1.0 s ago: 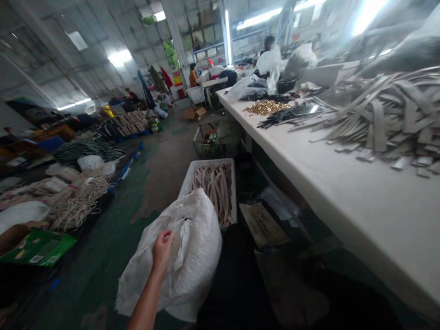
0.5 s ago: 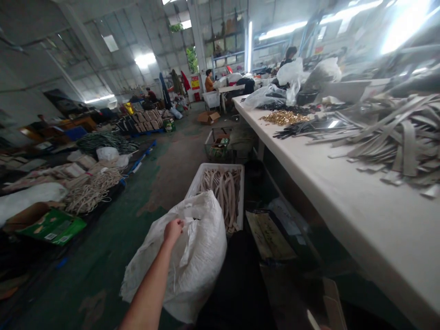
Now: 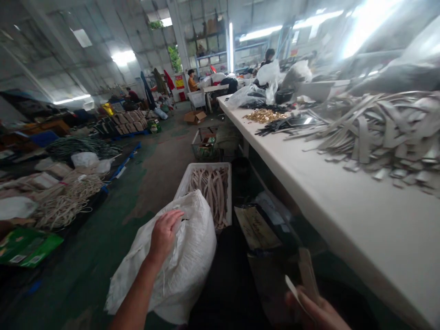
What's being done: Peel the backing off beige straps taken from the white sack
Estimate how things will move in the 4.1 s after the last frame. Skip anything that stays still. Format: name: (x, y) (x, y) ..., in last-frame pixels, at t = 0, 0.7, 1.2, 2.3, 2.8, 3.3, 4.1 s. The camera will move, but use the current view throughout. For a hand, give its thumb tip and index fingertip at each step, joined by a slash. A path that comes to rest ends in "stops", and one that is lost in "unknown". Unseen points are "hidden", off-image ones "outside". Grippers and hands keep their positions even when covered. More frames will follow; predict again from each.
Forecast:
beige strap: (293, 290) (257, 273) (279, 253) (271, 244) (283, 276) (279, 270) (286, 268)
beige strap: (309, 282) (280, 265) (308, 253) (289, 247) (304, 287) (287, 267) (291, 271)
beige strap: (305, 258) (274, 248) (310, 232) (284, 232) (303, 280) (289, 264) (293, 267)
translucent plastic sleeve: hidden (265, 301) (260, 259) (279, 281) (260, 249) (265, 256) (266, 240)
left hand: (176, 219)/(183, 213) (257, 248)/(265, 247) (258, 319)/outside (284, 293)/(281, 298) (261, 247)/(262, 249) (273, 257)/(269, 257) (285, 265)/(285, 266)
right hand: (293, 284)/(286, 300) (266, 275)/(267, 284) (287, 256)/(284, 264) (279, 247)/(278, 254) (293, 283)/(297, 297) (292, 280)/(284, 273) (311, 295)/(292, 262)

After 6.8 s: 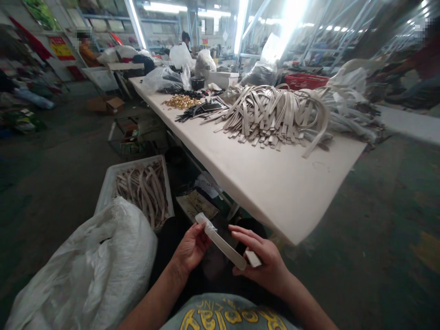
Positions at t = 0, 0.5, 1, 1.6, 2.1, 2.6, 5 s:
beige strap: (225, 247) (217, 238) (208, 247) (222, 245) (215, 281) (218, 277) hidden
beige strap: (252, 259) (248, 263) (238, 242) (227, 220) (221, 207) (225, 228) (232, 233)
beige strap: (256, 258) (261, 263) (246, 243) (230, 221) (236, 212) (228, 225) (230, 225)
translucent plastic sleeve: (206, 225) (215, 236) (208, 247) (222, 249) (215, 282) (216, 281) hidden
left hand: (206, 223)/(205, 223) (193, 206)/(200, 204) (175, 195)/(177, 194) (214, 235)/(215, 235) (201, 228)/(209, 226) (222, 243)/(224, 241) (110, 236)/(115, 229)
right hand: (233, 271)/(227, 237) (244, 265)/(242, 277) unknown

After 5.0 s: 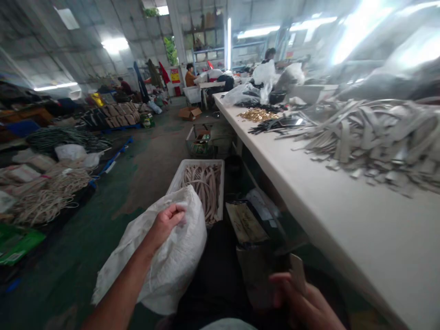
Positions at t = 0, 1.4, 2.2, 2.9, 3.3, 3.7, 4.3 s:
beige strap: (298, 278) (264, 238) (267, 227) (261, 217) (258, 214) (277, 252) (256, 269)
beige strap: (296, 266) (268, 237) (269, 225) (263, 215) (260, 213) (280, 250) (261, 273)
translucent plastic sleeve: hidden (251, 273) (259, 277) (257, 258) (258, 264) (243, 248) (246, 242)
left hand: (185, 214)/(187, 211) (257, 251)/(260, 247) (259, 252)/(261, 243) (254, 287)/(259, 284) (262, 297)/(266, 303) (246, 247)/(243, 251) (252, 252)/(250, 252)
right hand: (279, 275)/(264, 277) (256, 252)/(259, 257) (259, 238)/(261, 244) (256, 225)/(259, 232) (253, 221)/(257, 228) (267, 256)/(267, 278) (248, 283)/(252, 307)

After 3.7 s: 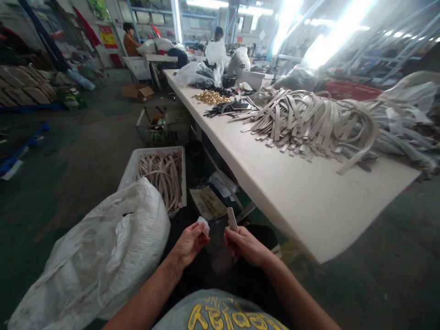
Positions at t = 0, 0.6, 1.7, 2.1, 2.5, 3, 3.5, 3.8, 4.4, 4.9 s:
beige strap: (232, 221) (216, 240) (224, 245) (237, 249) (236, 244) (231, 239) (235, 244) (235, 240) (237, 251) (233, 247)
beige strap: (234, 219) (220, 242) (239, 244) (263, 261) (249, 249) (243, 242) (253, 248) (244, 240) (276, 246) (273, 283)
translucent plastic sleeve: (203, 226) (206, 220) (221, 224) (216, 229) (224, 231) (225, 230) (219, 223) (228, 233) (222, 231) (232, 244)
left hand: (206, 225)/(205, 229) (211, 228)/(210, 228) (217, 228)/(217, 230) (221, 238)/(219, 239) (234, 247)/(230, 244) (231, 241)/(226, 238) (223, 233)/(220, 231) (232, 239)/(229, 237) (225, 239)/(222, 238) (218, 215)/(228, 216)
right hand: (224, 227)/(225, 244) (209, 255)/(214, 271) (237, 249)/(239, 264) (257, 262)/(264, 279) (247, 253)/(251, 266) (245, 249)/(248, 261) (248, 250)/(252, 264) (246, 246)/(248, 259) (261, 241)/(254, 236) (251, 273)/(245, 273)

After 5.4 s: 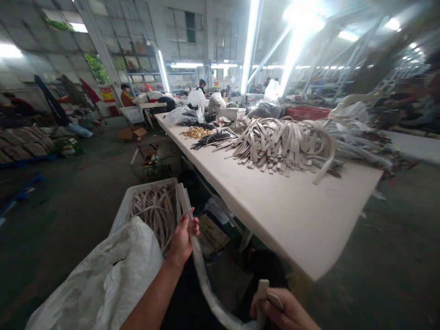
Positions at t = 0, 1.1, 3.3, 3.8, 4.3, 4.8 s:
beige strap: (203, 275) (232, 292) hidden hidden hidden hidden
beige strap: (274, 301) (248, 250) hidden hidden hidden (223, 250)
translucent plastic sleeve: (206, 284) (229, 311) hidden hidden hidden hidden
translucent plastic sleeve: hidden hidden hidden hidden (116, 245) (202, 255)
left hand: (189, 214)/(192, 211) (237, 257)/(243, 259) (102, 296)/(85, 297) (81, 292)/(83, 285) (103, 250)/(118, 231) (200, 244)/(211, 237)
right hand: (261, 300)/(253, 314) (233, 252)/(226, 259) unknown

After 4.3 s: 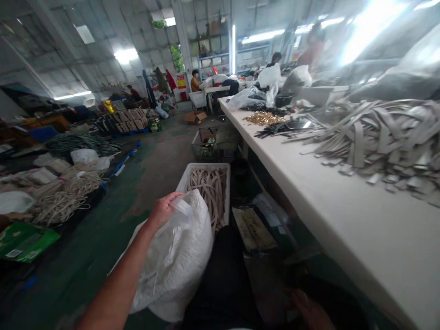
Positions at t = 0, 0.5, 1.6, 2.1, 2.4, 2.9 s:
beige strap: hidden (285, 260) (323, 289) (295, 270) (296, 259) (291, 241)
translucent plastic sleeve: (181, 207) (256, 251) outside (278, 278) (264, 268) (266, 264)
left hand: (174, 207)/(184, 197) (255, 240)/(267, 238) (284, 297)/(293, 261) (265, 274)/(262, 272) (241, 277)/(247, 275) (252, 284)/(250, 285)

